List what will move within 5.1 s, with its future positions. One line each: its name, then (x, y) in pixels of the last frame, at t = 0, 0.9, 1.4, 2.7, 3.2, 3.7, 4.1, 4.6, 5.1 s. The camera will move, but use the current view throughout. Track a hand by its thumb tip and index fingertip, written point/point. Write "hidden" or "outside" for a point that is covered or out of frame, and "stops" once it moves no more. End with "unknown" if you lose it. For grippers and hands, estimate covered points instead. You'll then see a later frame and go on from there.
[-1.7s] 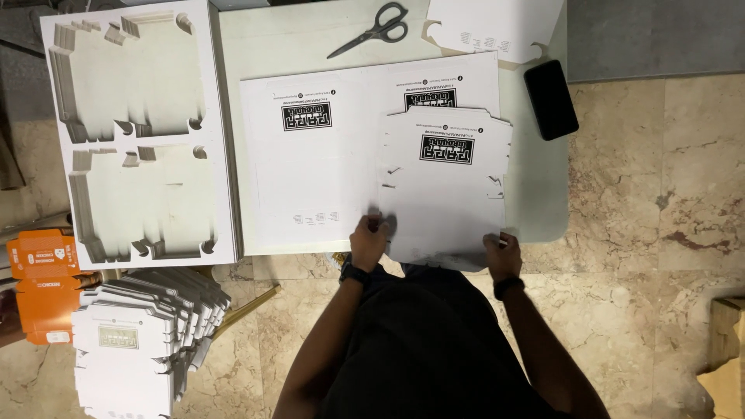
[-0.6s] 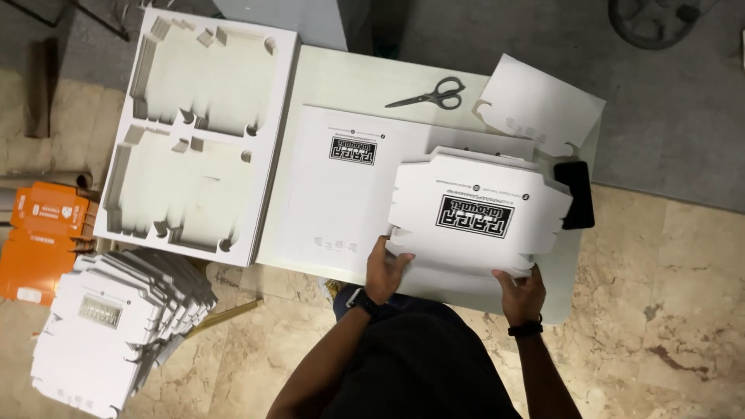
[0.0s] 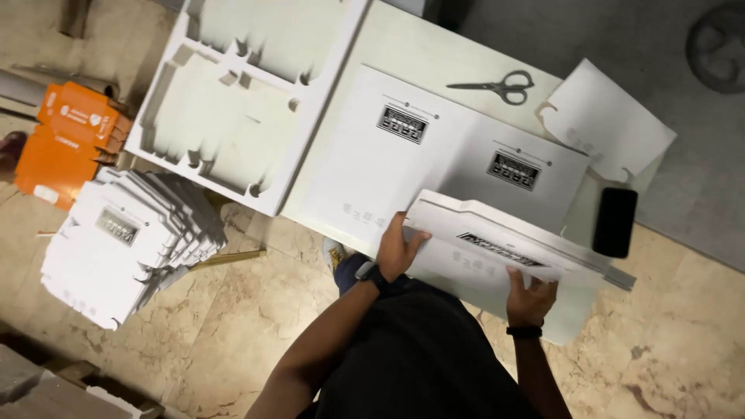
stack of white die-cut box blanks: (495, 244) (133, 260) (32, 303) (125, 258) stops
stack of large white sheets with two black logos: (440, 180) (440, 180) (440, 180) (440, 180) (437, 185) (440, 189) (428, 184) (420, 210) (417, 211)
left hand: (429, 231)/(415, 216) (93, 363)/(71, 352) outside (322, 223)/(308, 184) (314, 242)/(319, 203) (325, 247)/(308, 219) (408, 295)/(400, 285) (425, 285)/(416, 285) (419, 276)/(405, 281)
right hand: (507, 265)/(543, 257) (318, 223)/(319, 180) (284, 255)/(290, 236) (477, 326)/(518, 318) (493, 315)/(532, 288) (515, 306)/(529, 303) (501, 308)/(515, 309) (483, 333)/(496, 328) (467, 297)/(477, 275)

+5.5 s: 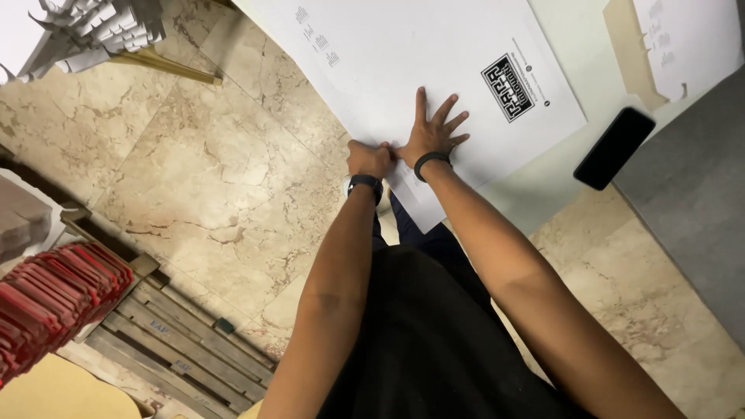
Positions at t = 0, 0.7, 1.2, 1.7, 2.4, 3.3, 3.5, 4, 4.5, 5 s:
stack of large white sheets with two black logos: (413, 61) (418, 61) (419, 66) (431, 69) (460, 74) (459, 85) (462, 82) (463, 78) (478, 75) (454, 58)
left hand: (386, 143)/(365, 148) (391, 144)/(367, 150) (387, 147)/(387, 148) (386, 160)/(355, 130) (418, 210)/(479, 178) (421, 206)/(482, 180) (421, 203)/(483, 180) (422, 185)/(480, 179) (426, 185)/(487, 179) (470, 140)/(491, 112)
right hand: (395, 152)/(423, 90) (394, 151)/(424, 90) (396, 149)/(423, 89) (459, 187)/(460, 197) (441, 223)/(418, 209) (435, 221)/(410, 212) (436, 222)/(412, 213) (436, 192)/(420, 207) (452, 196)/(436, 212) (515, 152)/(535, 157)

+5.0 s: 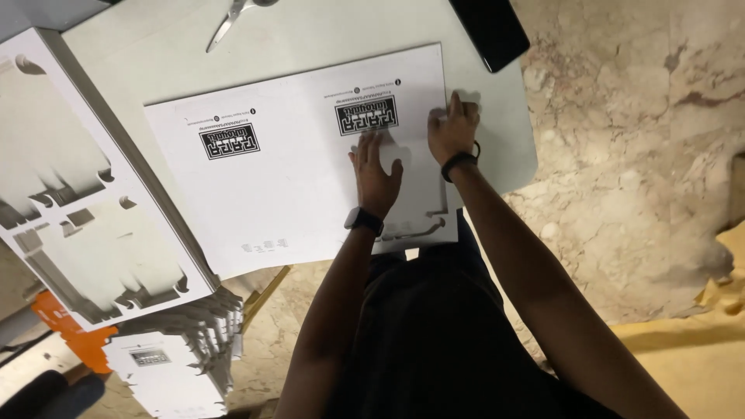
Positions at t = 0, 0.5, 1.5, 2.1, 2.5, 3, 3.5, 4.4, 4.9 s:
stack of large white sheets with two black logos: (312, 165) (306, 161) (296, 158) (300, 158) (302, 161) (303, 165) (306, 168) stops
left hand: (398, 161)/(381, 132) (416, 104)/(351, 77) (430, 70)/(342, 69) (426, 92)/(348, 72) (438, 140)/(364, 107) (441, 140)/(363, 109) (438, 150)/(368, 111) (430, 169)/(377, 108) (435, 169)/(376, 109)
right hand: (437, 114)/(455, 93) (440, 71)/(448, 67) (421, 58)/(446, 73) (436, 107)/(445, 95) (445, 141)/(453, 131) (446, 141)/(455, 136) (445, 142)/(449, 141) (444, 156)/(450, 146) (444, 120)/(450, 111)

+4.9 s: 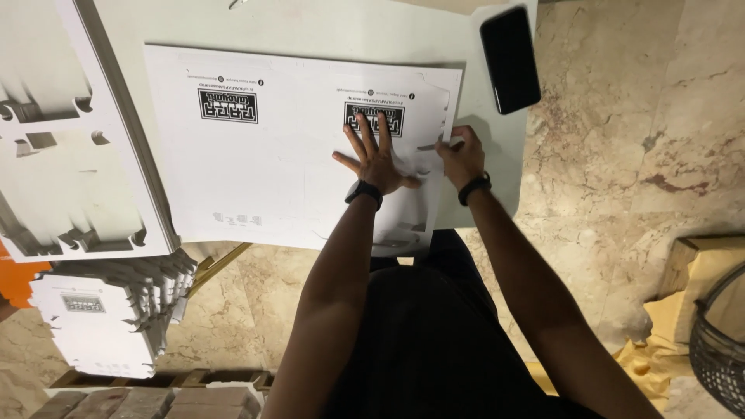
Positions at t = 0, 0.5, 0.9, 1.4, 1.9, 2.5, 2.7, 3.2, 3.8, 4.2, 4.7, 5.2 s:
stack of large white sheets with two black logos: (300, 151) (296, 150) (294, 157) (272, 151) (294, 152) (286, 148) (278, 144) (283, 142) (283, 139) (283, 143) stops
left hand: (420, 186)/(379, 114) (413, 179)/(377, 115) (370, 188)/(372, 141) (326, 93)/(324, 59) (326, 93)/(316, 70) (312, 94)/(308, 95) (308, 102)/(305, 99) (304, 83)/(292, 62) (288, 90)/(281, 85) (287, 102)/(273, 96) (292, 85)/(283, 85) (291, 109)/(287, 110)
right hand: (440, 143)/(447, 136) (440, 123)/(456, 117) (440, 86)/(452, 94) (332, 132)/(333, 128) (323, 114)/(324, 129) (307, 99)/(306, 122) (309, 102)/(300, 123) (299, 112)/(309, 134) (297, 117)/(312, 129) (295, 116)/(313, 128) (299, 110)/(311, 129) (300, 106)/(307, 131)

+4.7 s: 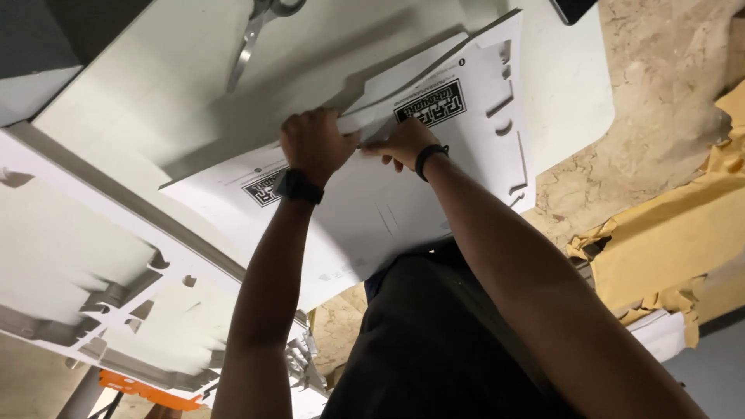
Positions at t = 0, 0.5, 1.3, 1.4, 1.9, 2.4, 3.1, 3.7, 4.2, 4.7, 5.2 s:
stack of large white sheets with two black logos: (372, 186) (375, 191) (368, 185) (366, 183) (365, 191) (385, 215) (398, 206) (391, 195) (393, 211) (390, 189) (392, 192)
left hand: (345, 129)/(334, 133) (356, 152)/(354, 157) (312, 152)/(271, 131) (278, 198)/(248, 188) (394, 277)/(405, 277) (398, 282)/(389, 272) (432, 268)/(411, 264) (457, 229)/(436, 235) (458, 251)/(444, 248) (453, 232)/(442, 245) (442, 236)/(428, 242)
right hand: (365, 150)/(384, 160) (364, 145)/(381, 163) (360, 138)/(385, 161) (360, 136)/(384, 160) (367, 147)/(383, 164) (423, 238)/(445, 235) (431, 237)/(443, 234) (443, 255)/(471, 240) (441, 261)/(466, 255) (437, 255)/(461, 247) (436, 262)/(465, 243)

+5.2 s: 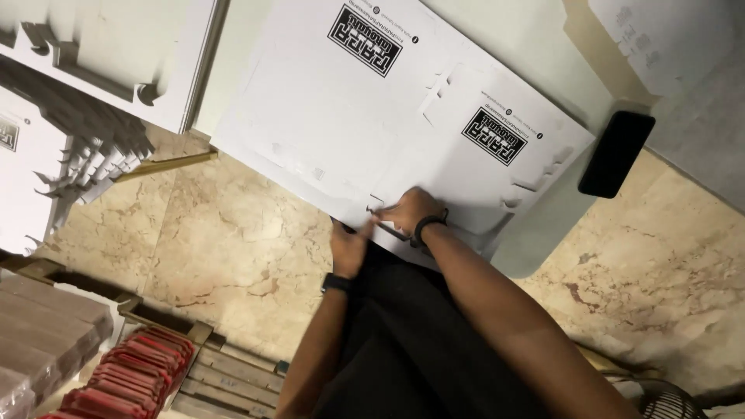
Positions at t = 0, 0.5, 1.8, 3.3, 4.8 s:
left hand: (381, 211)/(356, 211) (371, 201)/(363, 222) (323, 197)/(322, 206) (278, 98)/(239, 65) (256, 127)/(230, 134)
right hand: (366, 213)/(397, 228) (384, 209)/(397, 225) (398, 191)/(404, 208) (400, 151)/(405, 174) (413, 159)/(406, 171)

